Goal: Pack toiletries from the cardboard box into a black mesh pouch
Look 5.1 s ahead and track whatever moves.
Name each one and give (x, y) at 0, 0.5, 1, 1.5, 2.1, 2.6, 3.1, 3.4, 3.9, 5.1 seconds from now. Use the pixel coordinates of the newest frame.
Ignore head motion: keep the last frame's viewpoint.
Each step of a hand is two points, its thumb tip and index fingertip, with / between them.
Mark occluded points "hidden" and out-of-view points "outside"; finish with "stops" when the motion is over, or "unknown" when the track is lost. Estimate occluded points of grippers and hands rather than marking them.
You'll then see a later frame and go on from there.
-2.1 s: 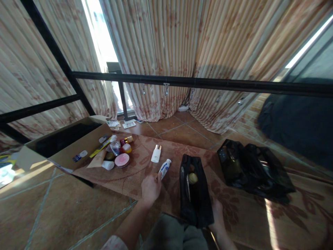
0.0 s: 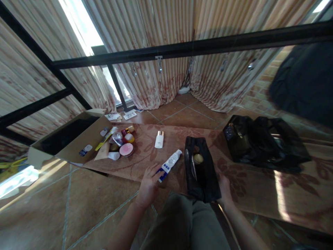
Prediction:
white and blue toothpaste tube: (169, 165) (170, 162) (170, 163) (170, 163) (172, 163) (168, 156) (168, 164) (169, 164) (169, 165) (177, 167)
left hand: (156, 180)/(165, 172) (181, 183)/(177, 167) (178, 182)/(175, 167) (175, 182)/(173, 171) (171, 177)/(168, 166) (165, 164)/(168, 165) (162, 158)/(175, 163) (162, 159)/(176, 162) (165, 161)/(177, 160) (171, 163)/(186, 162)

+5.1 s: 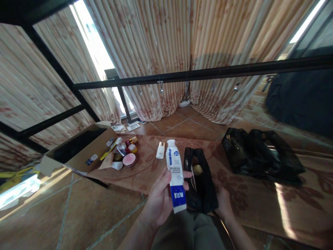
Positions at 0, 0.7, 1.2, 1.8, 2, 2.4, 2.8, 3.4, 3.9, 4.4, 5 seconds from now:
white and blue toothpaste tube: (176, 176) (175, 172) (199, 173) (198, 168) (196, 165) (198, 176) stops
white bottle with metallic cap: (161, 151) (161, 151) (161, 151) (161, 151) (161, 151) (161, 151) (161, 151) (161, 148) (156, 160) (163, 165) (162, 166)
left hand: (170, 170)/(184, 170) (170, 167)/(184, 170) (205, 168)/(202, 173) (205, 171)/(197, 168) (203, 175)/(199, 170) (197, 176)/(201, 178) (162, 166)/(161, 160) (162, 154)/(159, 151) (161, 163)/(158, 164) (166, 170)/(163, 169) (165, 172)/(164, 170)

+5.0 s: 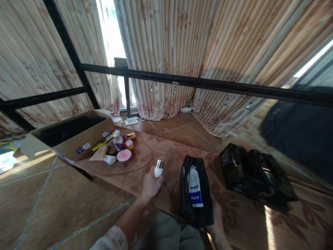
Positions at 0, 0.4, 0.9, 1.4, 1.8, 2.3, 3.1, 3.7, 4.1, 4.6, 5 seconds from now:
white bottle with metallic cap: (159, 169) (159, 169) (158, 168) (159, 168) (157, 173) (154, 171) (151, 169) stops
left hand: (161, 176)/(159, 173) (162, 172)/(160, 173) (160, 172)/(160, 173) (163, 173)/(160, 172) (156, 167)/(159, 174) (151, 167)/(156, 171) (155, 177)/(156, 167) (149, 164)/(151, 165) (151, 167)/(153, 165) (153, 170)/(153, 166) (154, 171)/(154, 166)

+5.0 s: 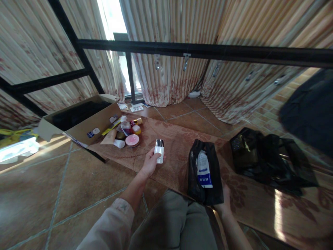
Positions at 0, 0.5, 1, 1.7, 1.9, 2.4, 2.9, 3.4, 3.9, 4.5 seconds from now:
left hand: (162, 154)/(162, 150) (163, 154)/(162, 150) (156, 148)/(161, 148) (157, 148)/(160, 149) (164, 154)/(161, 153) (162, 155)/(163, 150) stops

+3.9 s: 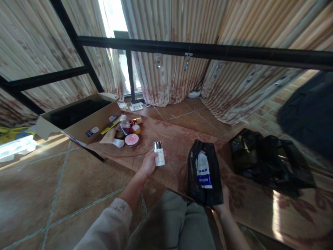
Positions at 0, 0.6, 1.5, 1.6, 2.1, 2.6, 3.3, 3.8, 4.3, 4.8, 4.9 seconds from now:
white bottle with metallic cap: (159, 153) (159, 154) (158, 154) (159, 153) (156, 152) (159, 150) (179, 140) (205, 155) (202, 177) (203, 183) (201, 182)
left hand: (159, 155)/(161, 150) (159, 156)/(162, 150) (160, 157)/(161, 151) (160, 157)/(161, 151) (156, 151)/(158, 148) (158, 148)/(160, 144) (178, 135)/(181, 134) (221, 162)/(215, 164) (215, 176)/(217, 171) (221, 185)/(215, 186) (218, 185)/(215, 186)

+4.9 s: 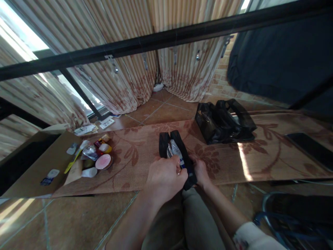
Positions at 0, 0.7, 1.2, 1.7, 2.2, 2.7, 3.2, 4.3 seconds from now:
white bottle with metallic cap: (179, 171) (186, 173) (185, 183) (188, 178) (185, 179) (179, 176) (179, 172) (179, 172)
black mesh pouch: (180, 159) (182, 162) (180, 164) (183, 165) (181, 165) (180, 164) (179, 164) (185, 166)
left hand: (184, 170)/(183, 172) (197, 174)/(188, 174) (182, 176)/(186, 174) (184, 176)/(178, 180) (189, 187)/(182, 180) (174, 169)/(175, 166) (162, 157)/(169, 152) (71, 184)/(58, 185)

